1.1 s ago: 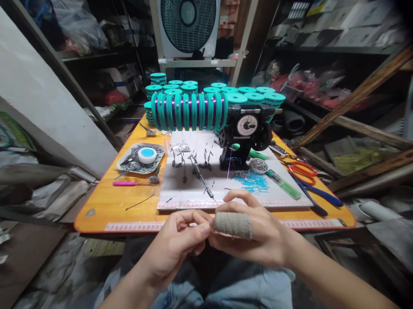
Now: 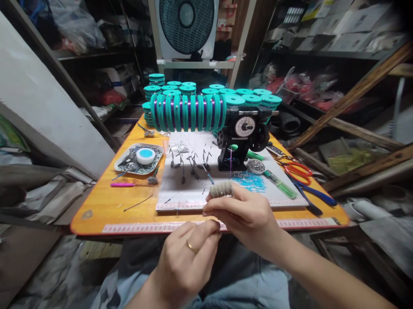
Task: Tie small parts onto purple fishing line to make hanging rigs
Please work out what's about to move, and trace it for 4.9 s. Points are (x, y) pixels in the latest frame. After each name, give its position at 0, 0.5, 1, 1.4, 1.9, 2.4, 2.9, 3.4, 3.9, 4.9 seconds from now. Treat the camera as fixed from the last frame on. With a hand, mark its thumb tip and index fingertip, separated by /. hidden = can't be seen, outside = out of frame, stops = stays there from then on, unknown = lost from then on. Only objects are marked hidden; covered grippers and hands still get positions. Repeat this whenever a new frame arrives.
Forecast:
small metal swivel with blue sleeve: hidden hidden (212, 229) (213, 229) (216, 229) (212, 231) (215, 232) (218, 234) (224, 236) (234, 241)
fishing line rig with gray sinker: (211, 179) (213, 195) (204, 196) (210, 180) (212, 195) (204, 195) (212, 183) (216, 194) (212, 189) (203, 201)
purple thread: (231, 163) (230, 172) (226, 176) (231, 163) (230, 176) (226, 178) (231, 165) (231, 178) (228, 173) (234, 192)
left hand: (211, 237)/(223, 241) (214, 230)/(213, 240) (213, 227)/(208, 244) (210, 238)/(224, 240) (213, 230)/(214, 242) (212, 228)/(209, 242) (211, 237)/(222, 241) (217, 233)/(217, 247) (213, 237)/(223, 241) (229, 244)/(234, 247)
right hand: (215, 210)/(209, 212) (214, 229)/(213, 231) (217, 240)/(218, 250) (214, 211)/(208, 217) (214, 238)/(213, 234) (216, 237)/(215, 236) (218, 212)/(211, 217) (220, 250)/(218, 256) (225, 218)/(218, 218) (249, 248)/(248, 248)

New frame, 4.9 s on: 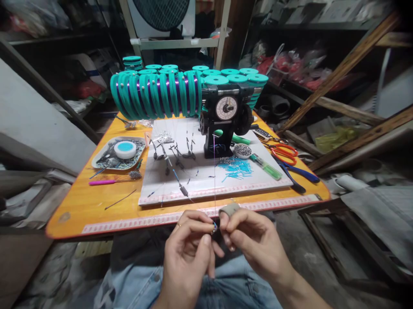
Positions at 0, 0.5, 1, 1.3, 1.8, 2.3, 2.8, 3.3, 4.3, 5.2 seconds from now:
small metal swivel with blue sleeve: (215, 227) (217, 227) (214, 228) (213, 228) (213, 225) hidden hidden hidden hidden (206, 223)
fishing line rig with gray sinker: (184, 191) (197, 181) (183, 190) (188, 186) (183, 189) (192, 182) (186, 185) (181, 188) (189, 182) (178, 189)
left hand: (210, 231)/(215, 233) (217, 229)/(217, 232) (217, 227)/(214, 231) (214, 228)/(213, 230) (212, 229)/(212, 230) (211, 230)/(211, 228) (211, 231)/(210, 230) (210, 232)/(210, 231) (208, 232)/(211, 232) (204, 226)/(207, 227)
right hand: (228, 233)/(228, 233) (228, 235)/(224, 234) (221, 234)/(220, 238) (220, 233)/(218, 235) (224, 234)/(211, 218) (216, 231)/(204, 227) (210, 229)/(202, 229) (208, 227)/(197, 218) (207, 228)/(193, 226) (229, 228)/(224, 225)

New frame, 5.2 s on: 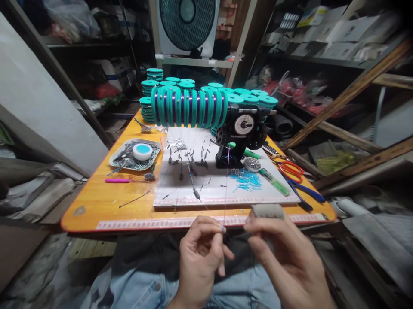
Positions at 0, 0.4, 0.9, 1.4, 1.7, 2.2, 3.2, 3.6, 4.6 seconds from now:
fishing line rig with gray sinker: (196, 194) (199, 193) (200, 193) (205, 189) (201, 193) (208, 189) (199, 192) (203, 190) (196, 191)
left hand: (222, 232)/(225, 234) (225, 237)/(226, 235) (227, 239)/(227, 233) (220, 231)/(225, 234) (233, 231)/(227, 236) (240, 236)/(230, 238) (222, 229)/(223, 232) (226, 228)/(225, 225) (220, 226)/(217, 232)
right hand: (249, 236)/(245, 231) (227, 235)/(232, 238) (222, 230)/(218, 233) (233, 222)/(234, 225) (246, 237)/(244, 238) (251, 232)/(252, 238) (231, 232)/(230, 243) (228, 235)/(227, 245) (234, 228)/(222, 219)

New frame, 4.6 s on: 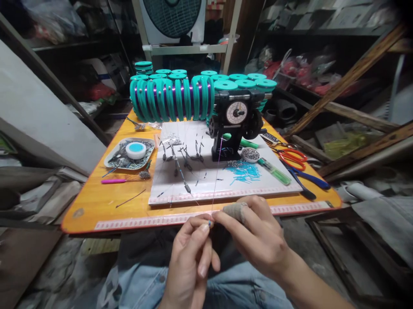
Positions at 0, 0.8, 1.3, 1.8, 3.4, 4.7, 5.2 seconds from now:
small metal swivel with blue sleeve: (210, 223) (193, 225) (174, 248) hidden (162, 228) (142, 252) (151, 266)
fishing line rig with gray sinker: (188, 188) (172, 194) (157, 201) (150, 204) (168, 189) (151, 200) (160, 205)
purple thread: (217, 176) (208, 178) (190, 237) (183, 186) (189, 182) hidden hidden
thin black threading needle: (131, 198) (131, 198) (119, 205) hidden hidden hidden hidden
blue-handled pliers: (305, 180) (305, 180) (305, 180) (305, 180) (305, 180) (305, 180) (268, 212)
left hand: (211, 222)/(210, 228) (199, 226)/(191, 234) (172, 251)/(165, 262) (162, 242)/(152, 259) (160, 233)/(161, 229) (144, 259)/(144, 249) (153, 263)/(157, 263)
right hand: (226, 223)/(214, 214) (222, 216)/(210, 212) (118, 235)/(114, 206) (152, 258)/(146, 257) (170, 275)/(158, 268) (290, 193)/(306, 172) unknown

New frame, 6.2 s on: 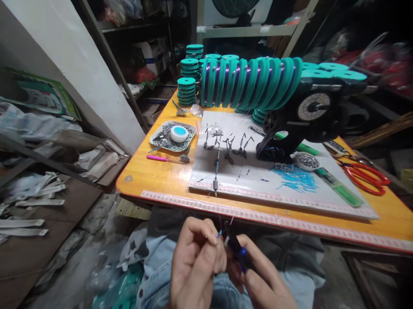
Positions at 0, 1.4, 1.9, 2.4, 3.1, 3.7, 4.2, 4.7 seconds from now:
small metal swivel with blue sleeve: (219, 234) (197, 228) (203, 231) (210, 244) (208, 217) (206, 195) (205, 211) (204, 224)
fishing line rig with gray sinker: (216, 185) (207, 181) (210, 183) (213, 185) (212, 147) (223, 151) (226, 169) (229, 183)
blue-handled pliers: (243, 253) (246, 245) (310, 231) (385, 215) stops
red-handled scissors: (363, 175) (363, 175) (363, 175) (363, 175) (363, 175) (363, 175) (363, 175) (374, 171)
left hand: (212, 240)/(211, 249) (184, 221)/(187, 238) (196, 228)/(189, 242) (196, 230)/(205, 253) (213, 210)/(210, 202) (174, 170)/(187, 204) unknown
right hand: (245, 277)/(228, 252) (246, 270)/(248, 236) unknown

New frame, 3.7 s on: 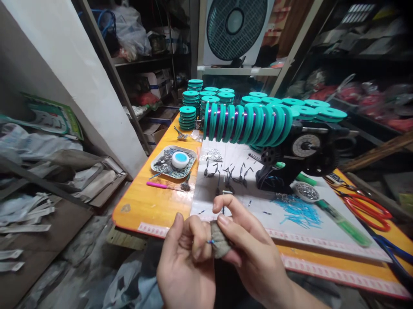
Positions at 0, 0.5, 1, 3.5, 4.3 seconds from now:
small metal swivel with blue sleeve: (210, 242) (209, 258) (208, 272) (223, 290) (224, 280)
fishing line rig with gray sinker: (227, 192) (230, 208) (232, 221) (223, 222) (228, 228)
red-handled scissors: (363, 208) (363, 208) (375, 207) (369, 241) (369, 241)
right hand: (219, 209)/(213, 213) (246, 255)/(215, 217) (378, 209)/(379, 201) (296, 285)/(273, 266) (235, 279)/(228, 285)

